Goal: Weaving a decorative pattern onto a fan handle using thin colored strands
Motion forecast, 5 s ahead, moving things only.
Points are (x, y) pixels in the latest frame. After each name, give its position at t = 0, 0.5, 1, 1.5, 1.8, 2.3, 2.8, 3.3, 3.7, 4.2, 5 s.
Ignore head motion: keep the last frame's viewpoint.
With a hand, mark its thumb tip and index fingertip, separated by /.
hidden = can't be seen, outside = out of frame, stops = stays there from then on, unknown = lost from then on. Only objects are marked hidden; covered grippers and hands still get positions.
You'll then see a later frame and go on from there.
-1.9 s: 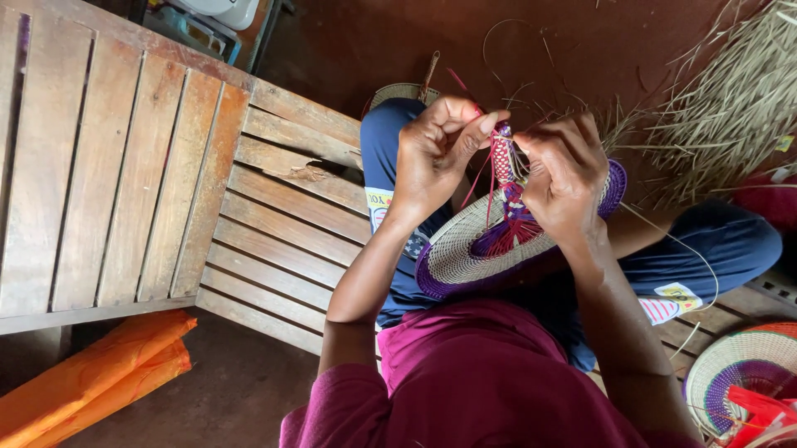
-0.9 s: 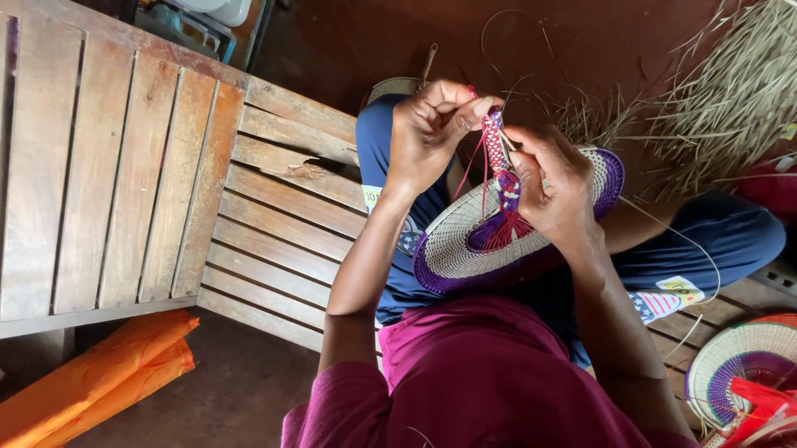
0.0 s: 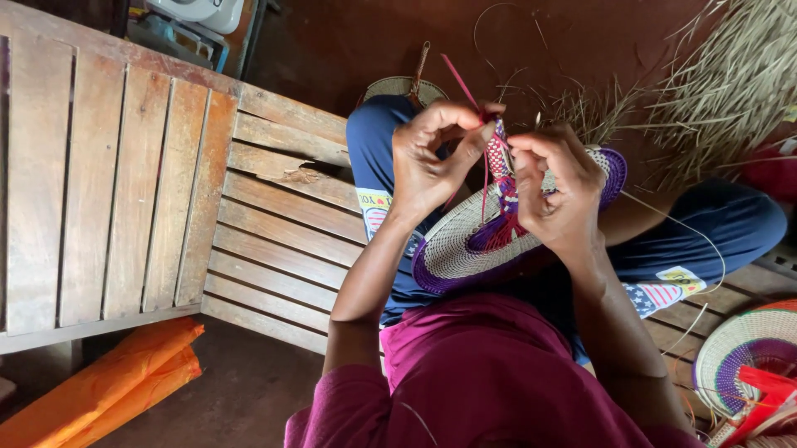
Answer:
purple and cream woven hand fan with pink handle strands: (511, 219) (523, 222) (525, 221) (529, 222) (529, 222) (528, 221) (528, 223) (526, 223) (527, 223) (534, 224) (535, 214)
left hand: (500, 129)/(488, 123) (518, 150)/(505, 135) (524, 145)/(516, 111) (517, 142)/(522, 112) (517, 134)/(515, 122) (519, 131)/(518, 119) (523, 135)/(521, 123) (509, 129)/(511, 117) (513, 129)/(513, 115) (515, 131)/(517, 114) (533, 149)/(523, 141)
right hand: (526, 150)/(510, 142) (535, 147)/(530, 158) (532, 181)/(535, 194) (547, 176)/(541, 183) (575, 160)/(556, 131) (536, 160)/(533, 143) (543, 155)/(533, 141) (541, 148)/(524, 147) (547, 142)/(527, 150) (559, 133)/(531, 143) (541, 127)/(531, 132)

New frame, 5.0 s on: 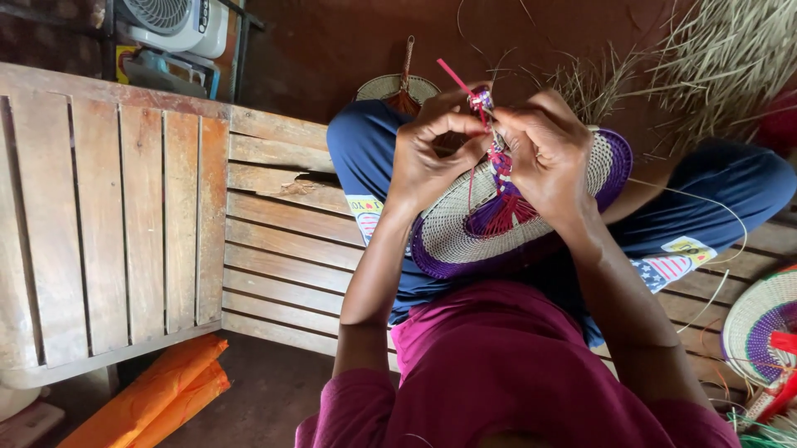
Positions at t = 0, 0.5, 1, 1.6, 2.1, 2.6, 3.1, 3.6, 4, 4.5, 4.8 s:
left hand: (497, 138)/(486, 131) (475, 127)/(468, 130) (459, 112)/(450, 108) (463, 119)/(455, 119) (466, 119)/(456, 123) (471, 120)/(460, 127) (466, 124)/(455, 130) (467, 124)/(457, 130) (462, 124)/(451, 131) (463, 126)/(455, 131) (464, 123)/(457, 115)
right hand: (505, 114)/(495, 120) (496, 117)/(488, 109) (490, 123)/(477, 116) (496, 130)/(483, 119) (521, 136)/(487, 119) (527, 134)/(488, 119) (509, 123)/(486, 120) (513, 128)/(487, 122) (493, 124)/(482, 125) (494, 129)/(484, 129) (509, 123)/(487, 128)

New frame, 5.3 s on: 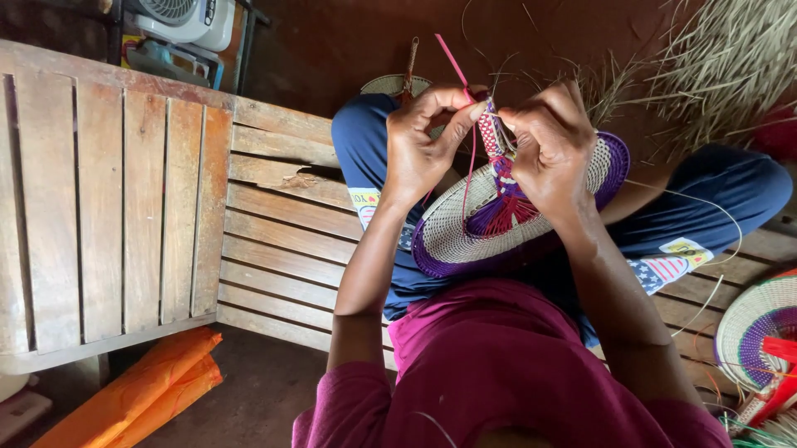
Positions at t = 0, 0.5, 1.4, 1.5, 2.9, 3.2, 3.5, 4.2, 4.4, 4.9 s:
purple and cream woven hand fan with pink handle strands: (509, 202) (513, 199) (523, 195) (525, 195) (518, 195) (519, 195) (522, 199) (527, 196) (528, 194) (540, 191)
left hand: (481, 112)/(472, 102) (486, 102)/(480, 99) (494, 91)/(484, 89) (494, 94)/(484, 92) (482, 109)/(477, 103) (490, 98)/(484, 93) (486, 104)/(478, 100) (497, 103)/(488, 101) (501, 104)/(492, 105) (519, 116)/(509, 119)
right hand: (525, 115)/(505, 117) (528, 111)/(507, 125) (525, 127)/(517, 127) (524, 124)/(521, 118) (521, 110)/(501, 122) (526, 105)/(506, 124) (529, 105)/(509, 124) (540, 112)/(516, 121) (544, 124)/(521, 128) (526, 132)/(525, 119)

